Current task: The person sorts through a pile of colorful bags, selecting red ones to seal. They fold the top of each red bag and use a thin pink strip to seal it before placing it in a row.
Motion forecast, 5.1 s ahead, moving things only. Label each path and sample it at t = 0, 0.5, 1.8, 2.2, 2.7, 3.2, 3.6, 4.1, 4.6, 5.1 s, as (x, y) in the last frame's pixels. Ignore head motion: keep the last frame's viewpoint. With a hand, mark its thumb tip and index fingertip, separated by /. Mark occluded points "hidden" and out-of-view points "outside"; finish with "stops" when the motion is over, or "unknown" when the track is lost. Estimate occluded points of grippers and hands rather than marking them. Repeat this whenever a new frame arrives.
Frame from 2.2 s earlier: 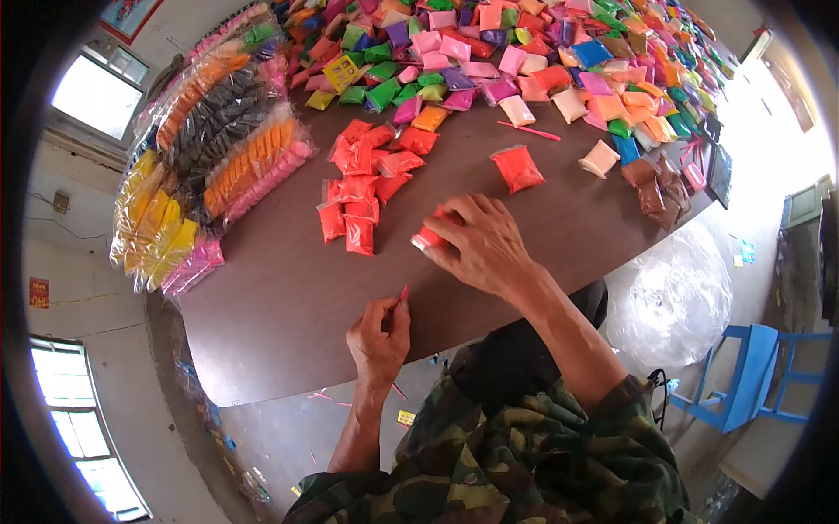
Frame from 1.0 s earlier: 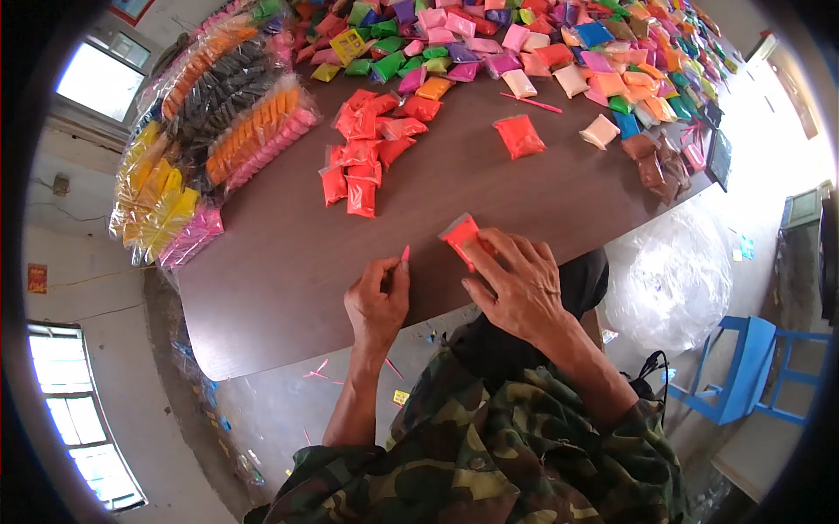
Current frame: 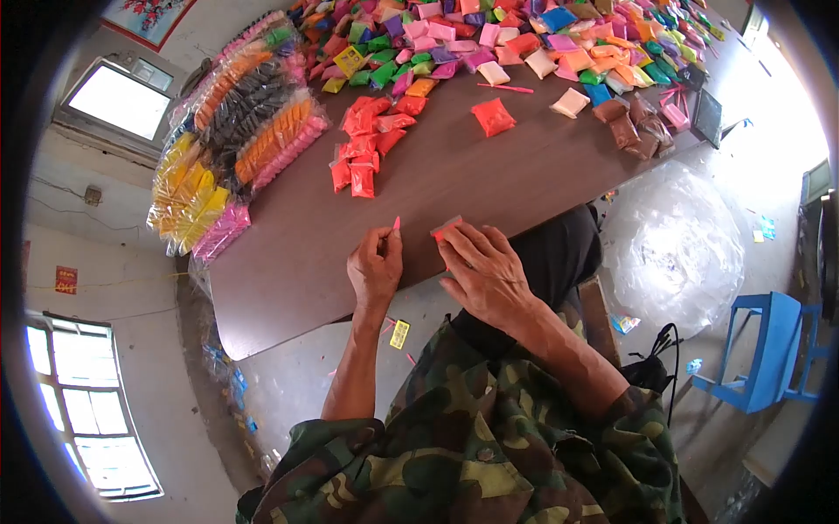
thin pink stick: (396, 225) (407, 230) (457, 217) (459, 217) (441, 205) (432, 221) (430, 232) (437, 226) (431, 224) (425, 223)
left hand: (394, 231)/(389, 234) (402, 238)/(398, 238) (449, 220)/(444, 219) (452, 221)/(443, 221) (434, 211)/(430, 211) (424, 226)/(417, 230) (422, 236)/(417, 240) (434, 227)/(427, 231) (446, 231)/(439, 231) (417, 228)/(411, 231)
right hand: (448, 280)/(444, 241) (448, 268)/(442, 239) (448, 266)/(442, 238) (448, 266)/(442, 239) (450, 269)/(442, 238) (450, 270)/(442, 239) (457, 264)/(451, 235) stops

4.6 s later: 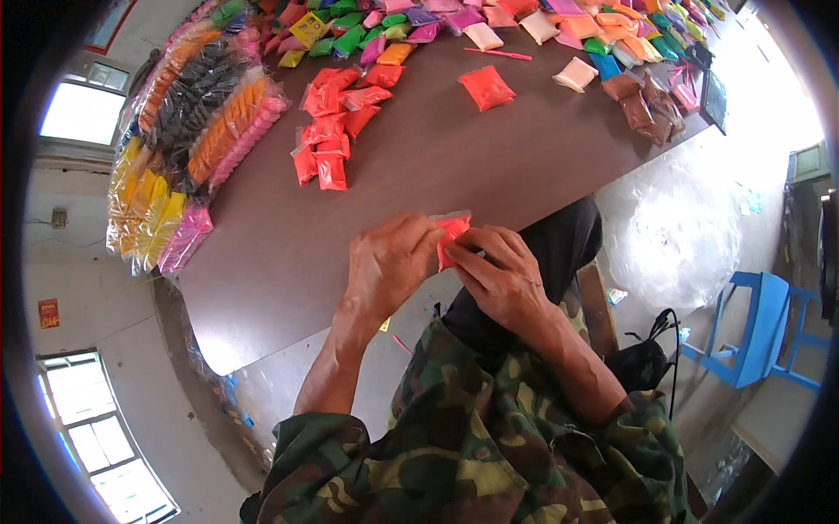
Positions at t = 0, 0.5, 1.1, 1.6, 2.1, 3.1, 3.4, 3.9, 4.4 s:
thin pink stick: (419, 222) (412, 221) (395, 239) (414, 240) (399, 236) (425, 252) (402, 242) hidden hidden
left hand: (439, 232)/(430, 232) (403, 228)/(396, 231) (388, 250)/(382, 253) (409, 248)/(402, 253) (395, 248)/(388, 255) (428, 255)/(419, 266) (401, 253)/(392, 262) (429, 239)/(419, 246) (420, 226)/(411, 231)
right hand: (460, 271)/(454, 251) (456, 274)/(451, 252) (477, 271)/(462, 253) (454, 265)/(446, 247) (447, 263)/(445, 246) stops

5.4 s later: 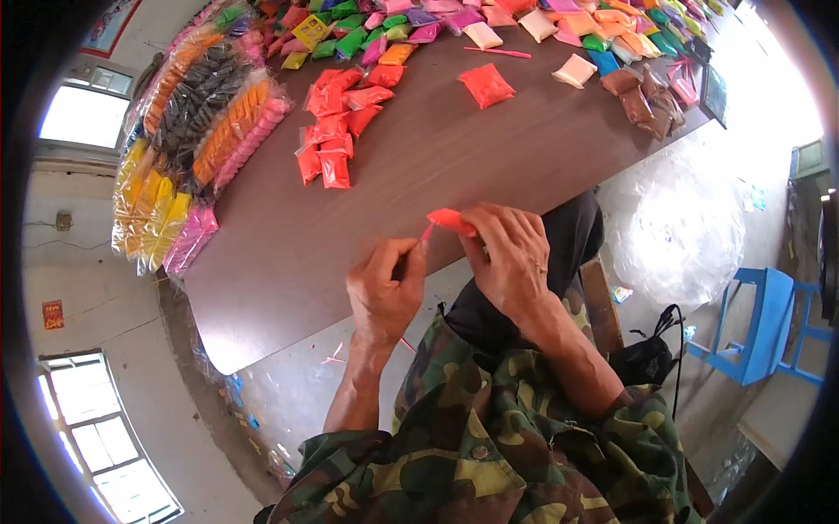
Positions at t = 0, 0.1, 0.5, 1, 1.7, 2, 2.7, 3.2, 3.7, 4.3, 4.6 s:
small red bag: (451, 221) (444, 231) (440, 233) (441, 237) stops
thin pink stick: (426, 233) (430, 240) (417, 244) (418, 222) hidden hidden (420, 242) hidden hidden (442, 246) (417, 226)
left hand: (420, 243)/(412, 247) (427, 245)/(421, 248) (409, 251)/(404, 256) (418, 235)/(408, 242) (427, 236)/(419, 238) (422, 232)/(413, 236) (415, 249)/(405, 254) (428, 257)/(427, 260) (417, 241)/(413, 250) (428, 247)/(425, 251) (409, 237)/(405, 242)
right hand: (466, 234)/(467, 217) (458, 250)/(458, 232) (454, 266)/(449, 249) (455, 269)/(449, 250) (457, 269)/(450, 252) (457, 267)/(450, 253) (459, 255)/(471, 232) (452, 256)/(460, 242) stops

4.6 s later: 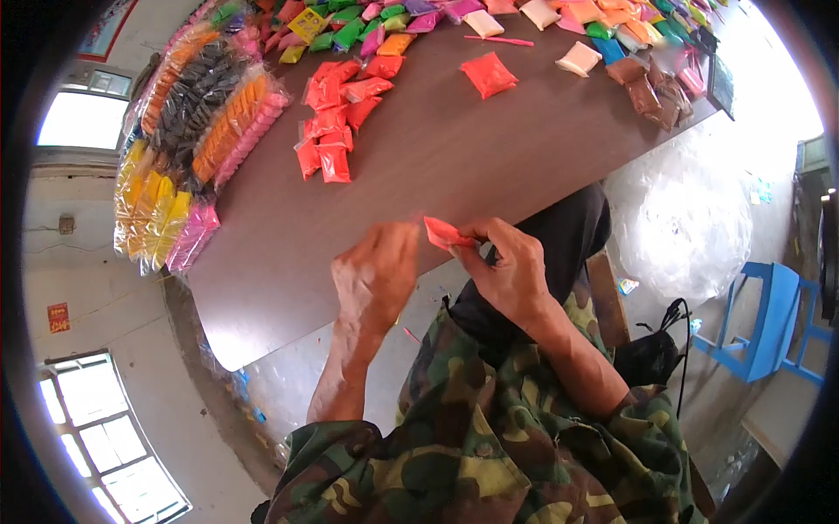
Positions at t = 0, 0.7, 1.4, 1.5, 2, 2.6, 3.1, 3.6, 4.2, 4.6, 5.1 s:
small red bag: (446, 234) (450, 231) (453, 227) (450, 228) (450, 240) (459, 260) (459, 260) (460, 258) (459, 259) (458, 259) (513, 212)
thin pink stick: (418, 220) (411, 216) (422, 218) (423, 219) (431, 241) hidden hidden hidden hidden (444, 243) (420, 234)
left hand: (410, 231)/(406, 237) (410, 231)/(403, 240) (432, 230)/(424, 239) (422, 229)/(415, 236) (424, 245)/(420, 252) (450, 266)/(445, 262) (449, 263)/(444, 269) (450, 263)/(442, 273) (449, 263)/(441, 273) (437, 256)/(431, 261) (414, 242)/(409, 247)
right hand: (457, 250)/(465, 237) (456, 246)/(467, 230) (456, 237)/(469, 221) (454, 236)/(467, 219) (466, 238)/(466, 224) (467, 254)/(463, 241) (467, 249)/(467, 241) (464, 248)/(464, 240) (464, 248)/(463, 239) (465, 249)/(464, 239) (529, 187)/(523, 189)

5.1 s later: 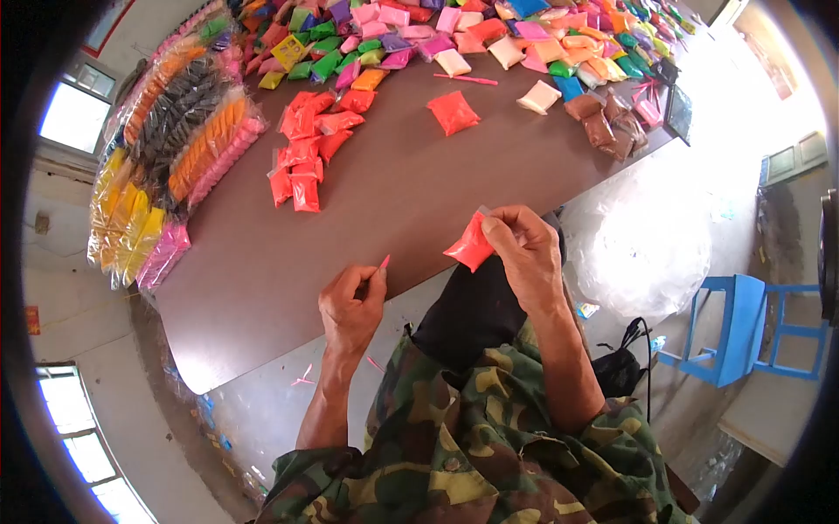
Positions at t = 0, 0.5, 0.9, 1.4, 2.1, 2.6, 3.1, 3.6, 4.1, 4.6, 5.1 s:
small red bag: (472, 242) (474, 234) (514, 166) (483, 104) stops
small red bag: (305, 193) (305, 193) (305, 193) (305, 193) (305, 193) (305, 193) (302, 190) (382, 237) (389, 217) (390, 215) (376, 232)
thin pink stick: (384, 263) (381, 258) (381, 258) (380, 259) (382, 259) (343, 240) (320, 195) (321, 217) (323, 240) stops
left hand: (379, 270)/(374, 275) (378, 267)/(372, 272) (377, 266)/(372, 271) (378, 266)/(373, 271) (378, 267)/(373, 268) (341, 250)/(336, 254) (317, 205)/(298, 200) (381, 259)/(366, 247) (323, 248)/(321, 247) stops
right hand: (487, 219)/(481, 221) (488, 208)/(484, 211) (516, 142)/(523, 126) (479, 85)/(486, 67) (496, 117)/(493, 103) (499, 117)/(495, 100) (507, 113)/(506, 102) (479, 177)/(474, 159) (368, 294)/(370, 232) (365, 297)/(368, 232) (371, 280)/(381, 212)

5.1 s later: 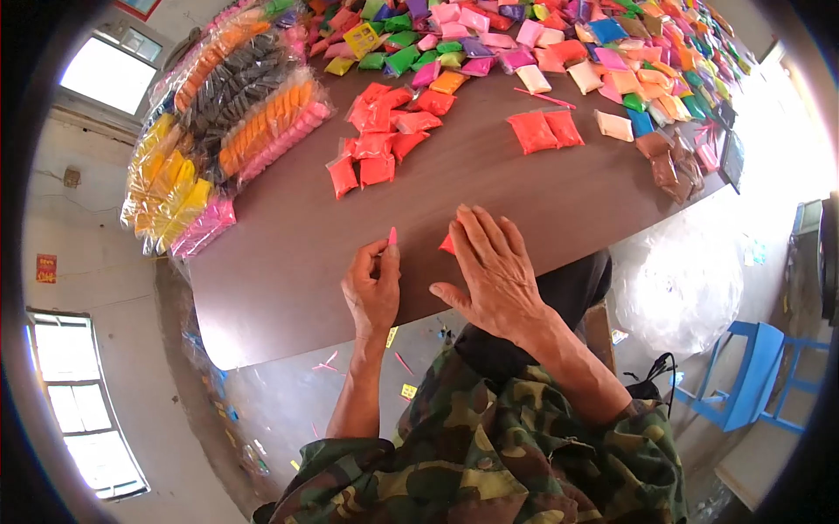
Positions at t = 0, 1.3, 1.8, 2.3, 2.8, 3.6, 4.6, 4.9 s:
small red bag: (451, 242) (459, 238) (457, 240) (477, 233) (470, 235) (480, 246) (484, 240) (485, 237)
right hand: (437, 288)/(457, 223) (450, 295)/(459, 235) (455, 254)/(460, 224) (493, 229)/(499, 214) (473, 281)/(468, 243) (475, 279)/(482, 232) (483, 277)/(479, 239) (478, 282)/(480, 240)

